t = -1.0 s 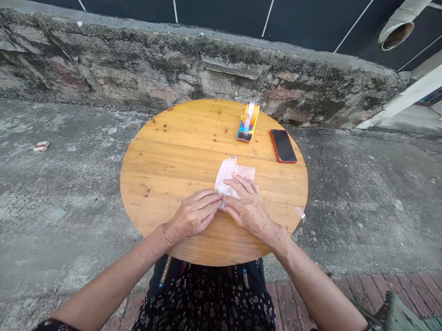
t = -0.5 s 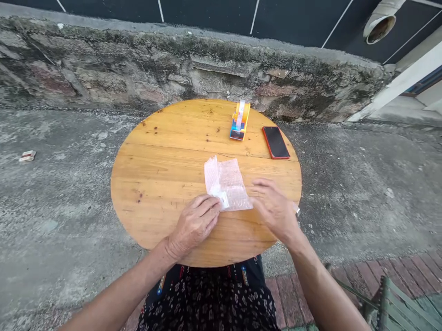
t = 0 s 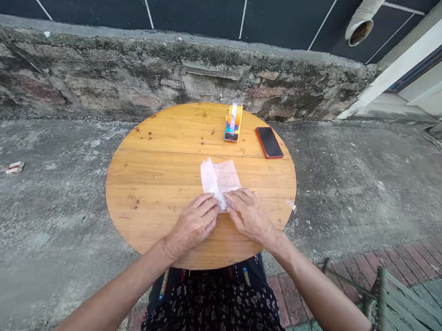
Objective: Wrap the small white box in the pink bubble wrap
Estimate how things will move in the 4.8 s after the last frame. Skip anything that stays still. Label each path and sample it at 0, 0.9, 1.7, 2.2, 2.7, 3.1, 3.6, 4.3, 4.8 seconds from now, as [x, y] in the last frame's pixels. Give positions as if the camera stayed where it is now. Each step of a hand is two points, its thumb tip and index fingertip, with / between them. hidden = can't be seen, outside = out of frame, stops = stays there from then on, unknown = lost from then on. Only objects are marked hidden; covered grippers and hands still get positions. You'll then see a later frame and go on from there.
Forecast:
left hand: [214, 214]/[222, 209] [215, 213]/[221, 212] [214, 212]/[220, 214] [216, 212]/[222, 213] [215, 213]/[223, 213] [213, 212]/[221, 213] [214, 214]/[221, 212] [210, 213]/[219, 215] [213, 193]/[219, 190]
right hand: [229, 207]/[222, 197] [243, 203]/[246, 205] [233, 200]/[235, 199] [230, 199]/[233, 204] [223, 196]/[221, 200] [221, 202]/[215, 201] [224, 205]/[215, 203] [223, 208]/[215, 203] [223, 209]/[216, 205]

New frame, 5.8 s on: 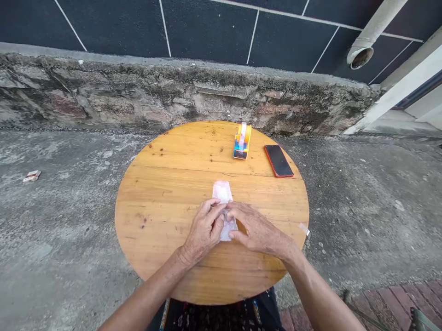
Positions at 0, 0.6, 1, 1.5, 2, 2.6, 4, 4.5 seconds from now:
left hand: [221, 215]/[229, 205] [225, 248]/[233, 222] [225, 237]/[235, 218] [224, 235]/[234, 222] [226, 236]/[234, 221] [231, 237]/[235, 218] [223, 234]/[235, 219] [224, 236]/[235, 222]
right hand: [235, 232]/[229, 224] [232, 231]/[229, 223] [232, 232]/[230, 221] [233, 232]/[231, 209] [232, 233]/[229, 209] [233, 232]/[232, 205] [229, 191]/[222, 176] [228, 191]/[223, 181]

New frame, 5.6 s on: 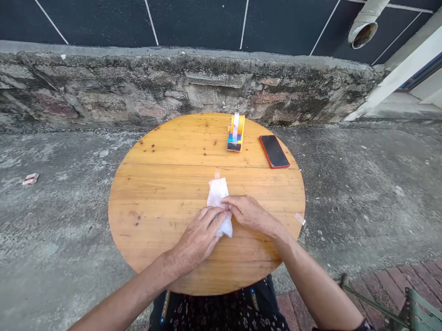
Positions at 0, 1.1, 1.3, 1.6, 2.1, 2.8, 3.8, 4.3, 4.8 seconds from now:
small white box: hidden [221, 216] [221, 216] [219, 215] [216, 215] [215, 220] [212, 206] stops
left hand: [220, 231]/[229, 215] [221, 224]/[229, 209] [223, 225]/[227, 209] [221, 223]/[224, 204] [216, 223]/[218, 199] [210, 227]/[218, 209] [210, 204]/[216, 203] [210, 198]/[212, 199] [205, 202]/[205, 190]
right hand: [231, 206]/[218, 206] [225, 226]/[224, 204] [224, 226]/[224, 204] [221, 224]/[219, 203] [221, 216]/[218, 209] [219, 235]/[212, 210] [211, 207]/[204, 200] [213, 202]/[212, 197] [214, 202]/[214, 201]

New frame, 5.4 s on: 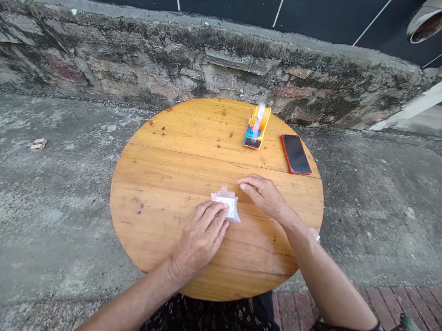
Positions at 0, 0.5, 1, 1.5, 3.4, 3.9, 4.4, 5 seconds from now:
right hand: [242, 185]/[235, 186] [224, 194]/[226, 189] [230, 185]/[224, 186] [231, 185]/[230, 188] [246, 217]/[229, 208] unknown

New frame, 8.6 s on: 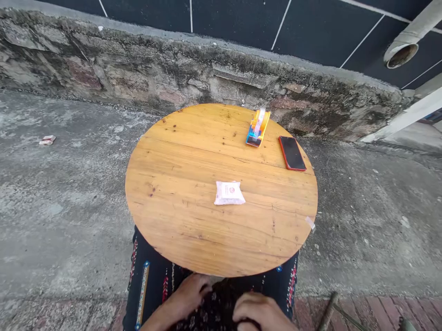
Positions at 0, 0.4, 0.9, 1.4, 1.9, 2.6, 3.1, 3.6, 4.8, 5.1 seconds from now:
small white box: [229, 190] [229, 190] [229, 191] [229, 191] [228, 191] [229, 192] [229, 194] [229, 192] [227, 199] [227, 199]
left hand: [210, 293]/[212, 300] [205, 224]/[204, 210] [222, 201]/[218, 188] [216, 201]/[214, 191] [219, 204]/[218, 191] [220, 207]/[228, 194] [222, 206]/[228, 198] [225, 205]/[227, 207] [225, 207]/[224, 196] [224, 205]/[224, 195]
right hand: [239, 317]/[232, 323] [250, 214]/[253, 197] [243, 211]/[246, 195] [248, 186]/[246, 184] [231, 184]/[229, 180] [230, 180]/[229, 184] [230, 173]/[230, 176] [234, 163]/[233, 167] [240, 147]/[240, 150] [250, 143]/[245, 147]

